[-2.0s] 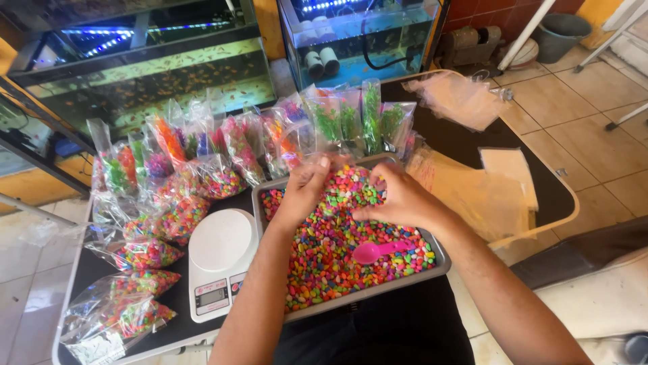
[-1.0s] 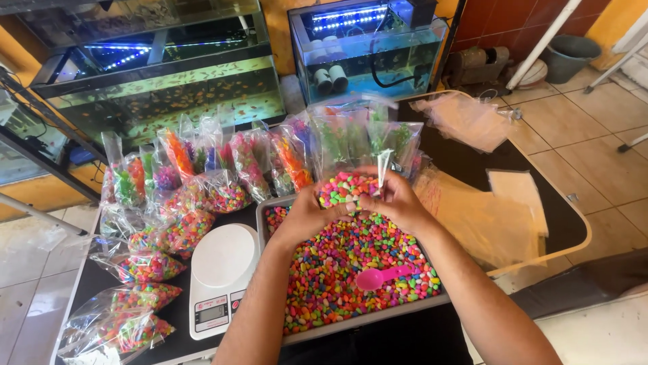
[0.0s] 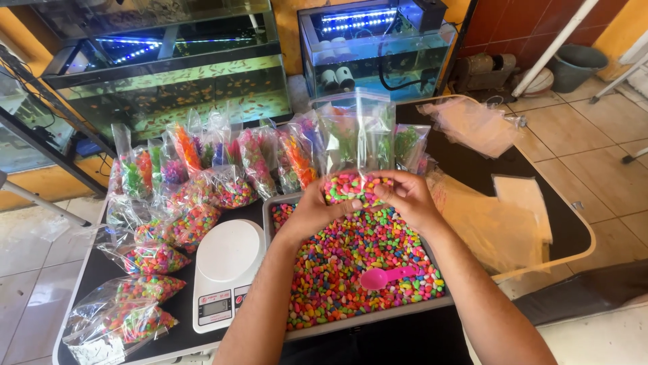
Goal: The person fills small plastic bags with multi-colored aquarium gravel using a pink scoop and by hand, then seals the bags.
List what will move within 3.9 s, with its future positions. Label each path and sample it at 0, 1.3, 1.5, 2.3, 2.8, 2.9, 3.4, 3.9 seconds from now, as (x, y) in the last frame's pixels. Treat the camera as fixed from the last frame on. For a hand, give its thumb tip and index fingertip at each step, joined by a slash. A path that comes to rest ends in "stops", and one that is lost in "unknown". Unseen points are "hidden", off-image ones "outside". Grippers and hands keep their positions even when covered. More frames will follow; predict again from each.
clear plastic bag of colored gravel: (356, 174) (362, 201) (363, 201) (375, 205) (363, 206) (360, 207) (363, 205) (359, 211)
pink plastic scoop: (384, 277) (384, 277) (384, 277) (384, 277) (376, 271) (361, 260) (310, 260) (374, 255)
left hand: (362, 202)/(358, 178) (345, 184)/(362, 193) (341, 178)/(363, 180) (349, 179)/(363, 179) (343, 177)/(355, 174) (339, 175)/(353, 172) (332, 171)/(347, 170) (334, 171)/(349, 170)
right hand: (374, 188)/(370, 174) (382, 190)/(381, 189) (392, 185)/(391, 185) (407, 190)/(405, 193) (395, 273)/(397, 271) (384, 263)/(380, 262) (337, 254)/(324, 260) (405, 252)/(386, 260)

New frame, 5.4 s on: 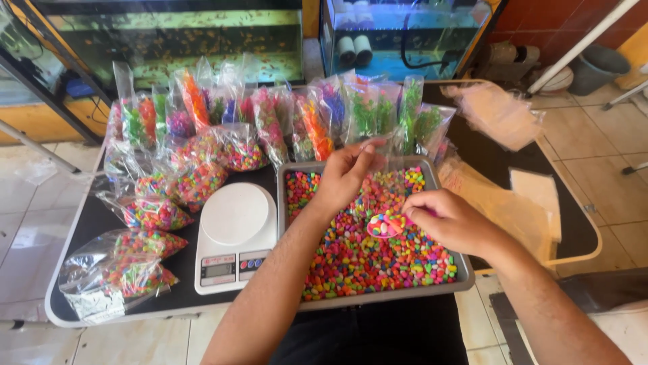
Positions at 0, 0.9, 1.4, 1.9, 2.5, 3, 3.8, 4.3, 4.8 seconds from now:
pink plastic scoop: (393, 223) (398, 150) (382, 156) (386, 161) (447, 222) (383, 238) (373, 253) (382, 237) (403, 148)
left hand: (376, 143)/(390, 150) (366, 140)/(387, 158) (357, 145)/(370, 170) (356, 146)/(378, 154) (363, 144)/(383, 138) (359, 141)/(382, 136) (361, 141)/(384, 138) (360, 141)/(383, 137) (350, 153)/(366, 151)
right hand: (411, 214)/(401, 229) (412, 140)/(434, 155) (390, 139)/(407, 140) (395, 150)/(402, 147) (460, 216)/(461, 230) (407, 237)/(388, 238) (371, 258)/(370, 262) (399, 226)/(390, 240) (419, 138)/(414, 158)

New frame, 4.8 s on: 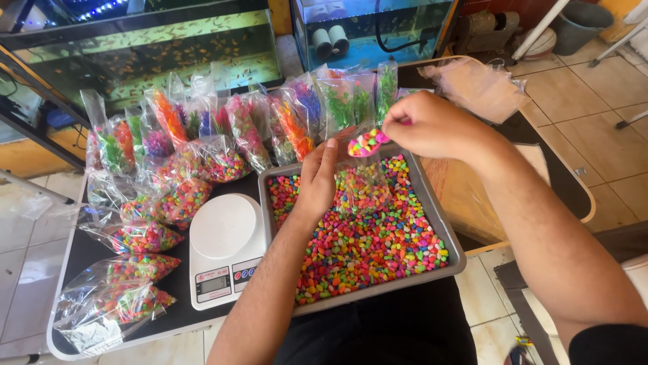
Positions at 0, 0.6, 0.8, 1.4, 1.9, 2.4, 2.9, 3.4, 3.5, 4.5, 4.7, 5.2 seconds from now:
clear plastic bag of colored gravel: (361, 180) (364, 180) (366, 182) (365, 181) (365, 184) (360, 174) (351, 176) (359, 141) (359, 141) (359, 138) (358, 138) (363, 146)
pink plastic scoop: (373, 140) (357, 153) (357, 151) (351, 143) (361, 139) (385, 232) (374, 228) stops
left hand: (328, 149)/(344, 145) (332, 136)/(355, 127) (335, 136)/(358, 132) (334, 134)/(360, 136) (331, 139)/(350, 128) (330, 138)/(351, 125) (309, 138)/(340, 120) (363, 171)/(354, 144) (362, 170)/(354, 147) (372, 168)/(357, 128) (363, 165)/(357, 155) (372, 167)/(365, 147)
right hand: (386, 128)/(386, 148) (364, 135)/(379, 139) (361, 132)/(374, 125) (354, 126)/(369, 119) (368, 128)/(373, 136) (384, 222)/(387, 224) (358, 217)/(358, 182) (361, 179)/(360, 140) (358, 186)/(358, 142) (370, 164)/(370, 139) (372, 162)/(371, 136) (393, 134)/(388, 134)

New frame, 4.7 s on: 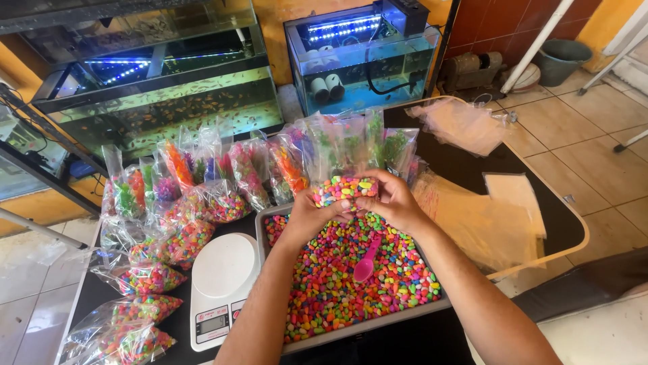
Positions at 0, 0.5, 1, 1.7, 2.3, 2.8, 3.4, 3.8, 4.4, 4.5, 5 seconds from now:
clear plastic bag of colored gravel: (344, 178) (348, 186) (358, 190) (346, 191) (348, 180) (343, 186) (346, 191) (274, 192) (197, 247) (202, 248) (208, 251)
left hand: (350, 204)/(345, 194) (356, 205)/(351, 186) (336, 192)/(347, 195) (311, 177)/(328, 196) (361, 209)/(353, 180) (354, 192)/(353, 180) (329, 177)/(347, 176) (240, 180)/(262, 186) (169, 236)/(192, 242) (172, 239)/(194, 244) (184, 247)/(201, 249)
right hand: (358, 200)/(356, 177) (375, 174)/(371, 174) (376, 173)/(372, 175) (356, 201)/(354, 186) (361, 189)/(364, 172) (362, 183)/(360, 176) (366, 178)/(364, 180) (359, 182)/(354, 185) (345, 204)/(347, 213) (345, 204)/(346, 213) (347, 208)/(349, 218)

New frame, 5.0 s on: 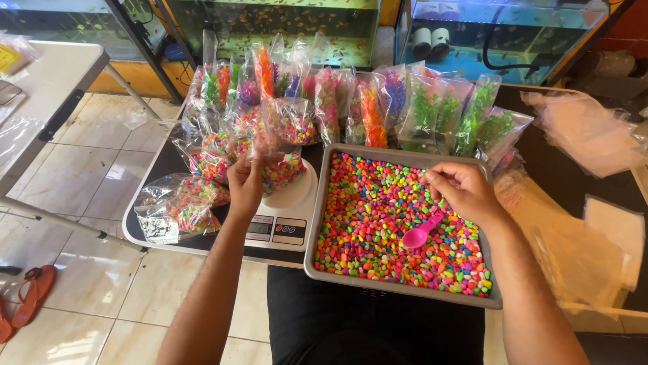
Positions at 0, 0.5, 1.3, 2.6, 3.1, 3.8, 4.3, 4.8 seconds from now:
clear plastic bag of colored gravel: (278, 162) (272, 166) (270, 164) (274, 157) (343, 145) (422, 173) (424, 179) (417, 174)
left hand: (262, 149)/(275, 158) (267, 149)/(254, 132) (257, 151)/(215, 126) (248, 139)/(257, 141) (322, 99)/(324, 112) (421, 205)/(411, 137) (413, 168)/(408, 166) (373, 144)/(376, 143)
right hand: (429, 172)/(426, 183) (427, 176)/(425, 187) (425, 177)/(423, 187) (419, 204)/(417, 206) (409, 207)/(413, 170) (436, 165)/(450, 187) (471, 155)/(466, 175) (442, 172)/(445, 167)

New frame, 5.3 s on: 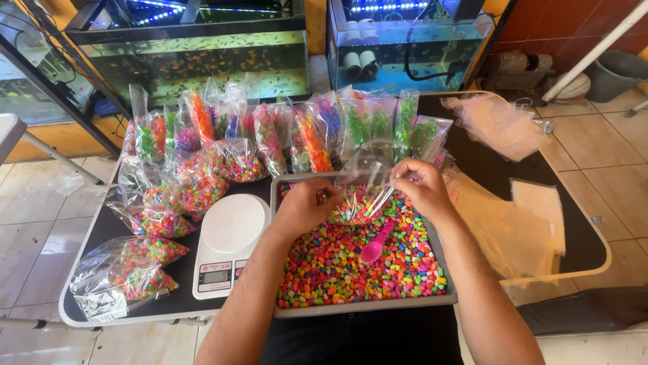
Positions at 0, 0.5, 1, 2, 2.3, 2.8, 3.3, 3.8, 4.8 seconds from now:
clear plastic bag of colored gravel: (360, 191) (359, 191) (372, 190) (360, 196) (363, 199) (364, 196) (372, 196) (370, 198) (345, 167)
left hand: (340, 198)/(338, 196) (337, 197)/(338, 197) (363, 194)/(379, 160) (376, 176)/(383, 162) (363, 183)/(378, 165) (346, 195)/(343, 190) (344, 190)/(344, 186) (340, 200)/(350, 189) (354, 208)/(352, 179)
right hand: (390, 181)/(396, 181) (386, 178)/(387, 173) (403, 162)/(409, 160) (407, 163)/(400, 161) (414, 169)/(402, 172) (412, 189)/(400, 192) (409, 195)/(408, 194) (412, 196)/(409, 197) (411, 142)/(414, 111)

